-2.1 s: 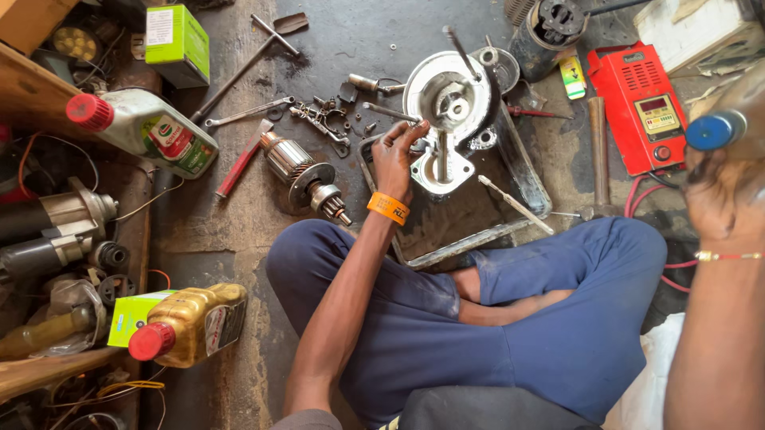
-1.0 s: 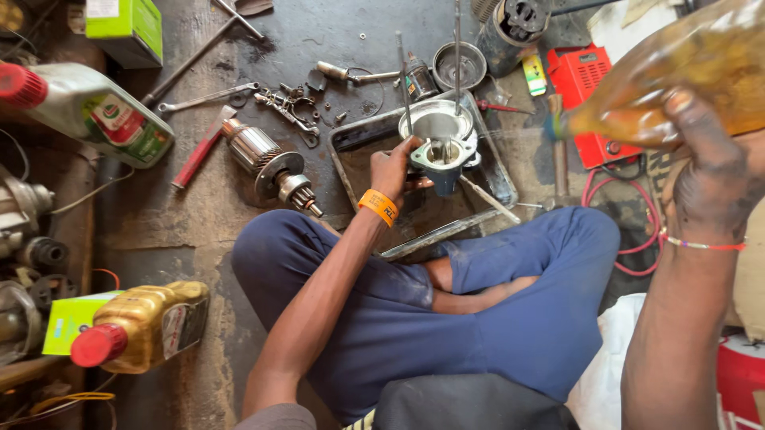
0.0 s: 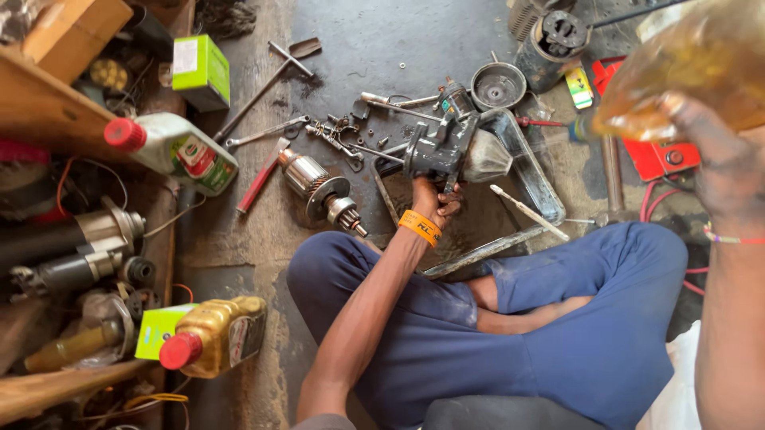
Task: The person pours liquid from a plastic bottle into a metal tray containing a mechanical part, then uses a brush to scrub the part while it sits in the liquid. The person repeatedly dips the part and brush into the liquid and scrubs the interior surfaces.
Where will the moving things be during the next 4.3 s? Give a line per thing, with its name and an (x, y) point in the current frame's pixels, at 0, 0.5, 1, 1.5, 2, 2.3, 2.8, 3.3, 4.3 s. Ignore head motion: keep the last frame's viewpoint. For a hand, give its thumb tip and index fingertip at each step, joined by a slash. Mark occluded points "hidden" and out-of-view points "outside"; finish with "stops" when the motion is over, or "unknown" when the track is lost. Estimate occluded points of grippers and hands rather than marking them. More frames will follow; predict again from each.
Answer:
metal starter motor housing with long bolts: (454, 150) (459, 160) (475, 158) (483, 158) (487, 170) (490, 171) (486, 173) (484, 168) (473, 154)
clear plastic bottle with blue cap: (687, 74) (706, 72) (688, 83) (676, 72) (661, 64) (661, 62) (649, 66) (614, 88) (645, 114)
left hand: (429, 169)/(450, 179) (427, 164)/(442, 177) (435, 153)/(456, 165) (460, 169)/(457, 159) (474, 170)/(443, 142) (478, 172)/(449, 137) (485, 178)/(456, 135) (482, 172)/(452, 134) (450, 155)/(426, 140)
right hand: (673, 102)/(659, 72) (682, 83)/(671, 67) (653, 101)/(651, 65) (690, 70)/(664, 66) (686, 69)/(650, 76) (669, 74)/(652, 57) (650, 77)/(631, 68) (587, 102)/(582, 85) (626, 140)/(612, 112)

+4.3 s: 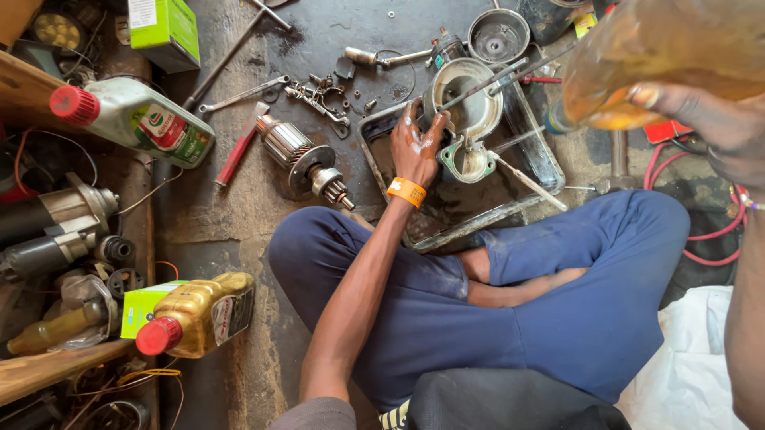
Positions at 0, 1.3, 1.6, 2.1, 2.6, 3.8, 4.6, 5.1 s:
metal starter motor housing with long bolts: (467, 113) (466, 115) (466, 114) (468, 115) (468, 116) (469, 128) (446, 103) (457, 14)
clear plastic bottle with blue cap: (669, 62) (637, 61) (625, 53) (649, 49) (641, 1) (731, 32) (687, 123) (631, 124)
left hand: (443, 115)/(415, 99) (445, 114)/(418, 98) (447, 117)/(420, 97) (438, 127)/(446, 111) (428, 137)/(440, 117) (444, 129)/(433, 102) (457, 112)/(432, 64) (450, 90)/outside
right hand: (645, 94)/(631, 60) (585, 118)/(592, 61) (580, 91)/(586, 40) (602, 93)/(605, 49) (637, 34)/(653, 11) (698, 48)/outside (658, 144)/(636, 127) (626, 139)/(612, 132)

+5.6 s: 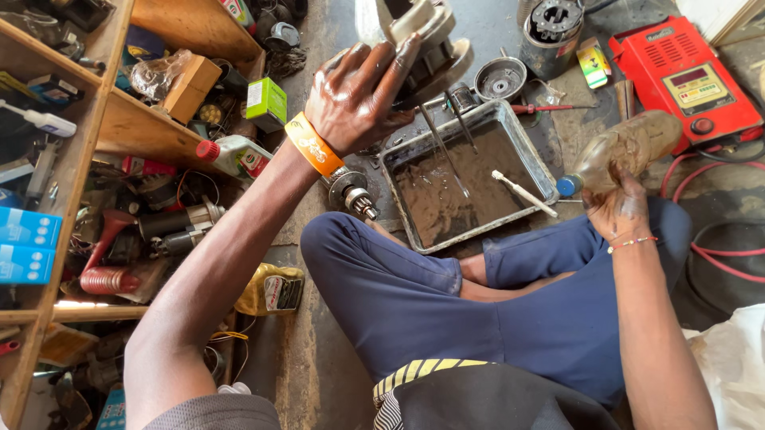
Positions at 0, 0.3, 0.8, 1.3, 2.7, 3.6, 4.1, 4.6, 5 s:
metal starter motor housing with long bolts: (421, 50) (429, 61) (427, 129) (455, 163) (448, 168) (455, 168) (441, 155) (452, 118) (442, 99)
clear plastic bottle with blue cap: (625, 149) (621, 155) (640, 147) (580, 99) (487, 67) (626, 94) (669, 138) (673, 139) (662, 139)
left hand: (407, 115)/(409, 38) (400, 119)/(413, 44) (413, 133)/(390, 110) (435, 165)/(431, 159) (439, 166)/(427, 161) (444, 171)/(427, 153) (433, 163)/(416, 143) (446, 178)/(438, 146) (432, 163)/(423, 135)
right hand: (624, 164)/(608, 159) (619, 168)/(607, 161) (644, 158)/(625, 153) (600, 104)/(596, 87) (484, 83)/(480, 75) (629, 102)/(623, 87) (673, 151)/(656, 147) (674, 147)/(649, 137) (676, 143)/(645, 136)

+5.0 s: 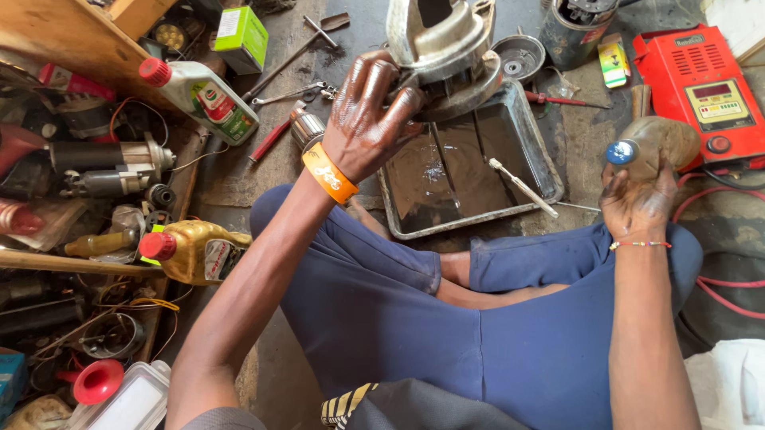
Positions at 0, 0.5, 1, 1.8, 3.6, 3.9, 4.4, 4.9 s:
metal starter motor housing with long bolts: (440, 54) (320, 62) (264, 123) (263, 122) (259, 136) (273, 123) (272, 129) (278, 127)
clear plastic bottle with blue cap: (655, 146) (649, 152) (647, 146) (637, 152) hidden (703, 139) (696, 99) (662, 118)
left hand: (417, 129)/(411, 93) (296, 57)/(290, 70) (253, 118)/(249, 140) (258, 119)/(242, 130) (279, 122)/(240, 122) (313, 121)/(261, 114) (310, 110)/(246, 104) (306, 109)/(254, 99)
right hand: (667, 152)/(638, 140) (668, 154)/(635, 143) (669, 151)/(631, 143) (667, 157)/(629, 147) (580, 137)/(562, 130) (745, 138)/(694, 134) (748, 88)/(653, 121) (681, 103)/(593, 138)

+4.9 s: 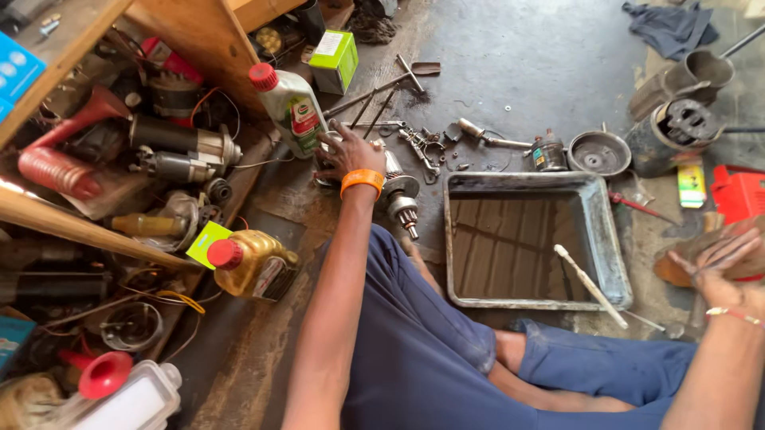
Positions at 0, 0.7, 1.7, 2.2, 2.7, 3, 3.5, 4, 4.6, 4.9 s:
clear plastic bottle with blue cap: (723, 253) (725, 251) (706, 250) stops
round metal end cap: (599, 154) (599, 154) (595, 130) (505, 201) (508, 222) (512, 212) (511, 236) (527, 249) (498, 218) (524, 236)
white toothbrush: (591, 285) (591, 285) (591, 285) (591, 285) (591, 285) (591, 285) (558, 258) (582, 252) (573, 255) (575, 253)
left hand: (377, 146)/(330, 123) (466, 156)/(430, 119) (485, 162)/(465, 147) (488, 173)/(508, 177) (509, 201)/(519, 185) (519, 243)/(517, 183) (510, 267)/(527, 208) (511, 276)/(530, 214) (502, 222)/(477, 188) (516, 268)/(525, 201)
right hand: (744, 244)/(644, 249) (757, 251)/(658, 273) (606, 157)/(600, 160) (521, 218)/(540, 203) (516, 238)/(522, 223) (610, 236)/(627, 223) (551, 275)/(559, 256) (573, 268)/(579, 255) stops

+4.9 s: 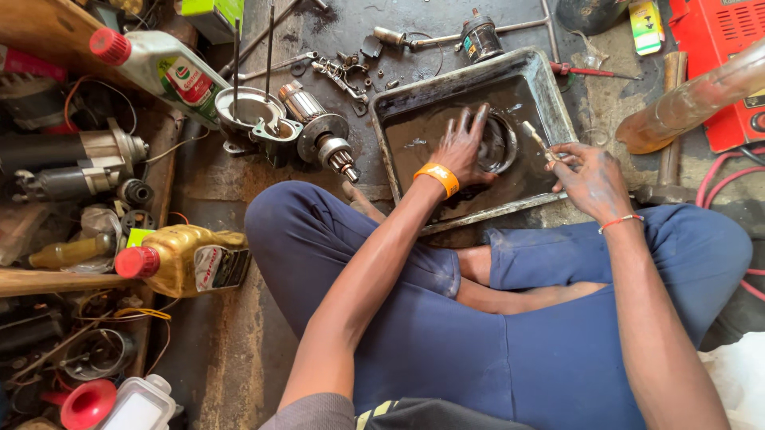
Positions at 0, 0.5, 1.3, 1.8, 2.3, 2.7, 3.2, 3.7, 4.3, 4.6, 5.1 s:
round metal end cap: (490, 143) (516, 123) (476, 149) (494, 133) (467, 138) (480, 129) (493, 152) (488, 144) (486, 143) (462, 133) (460, 93)
white toothbrush: (545, 148) (561, 145) (556, 149) (552, 149) (549, 147) (547, 152) (547, 148) (548, 148) (546, 148) (545, 148) (540, 152)
left hand: (491, 180)/(484, 103) (509, 133)/(536, 104) (481, 184)/(463, 123) (484, 177)/(484, 110) (450, 103)/(466, 146) (484, 165)/(461, 97) (489, 188)/(490, 113) (456, 123)/(457, 94) (468, 145)/(451, 128) (445, 130)/(434, 91) (432, 107)/(452, 66)

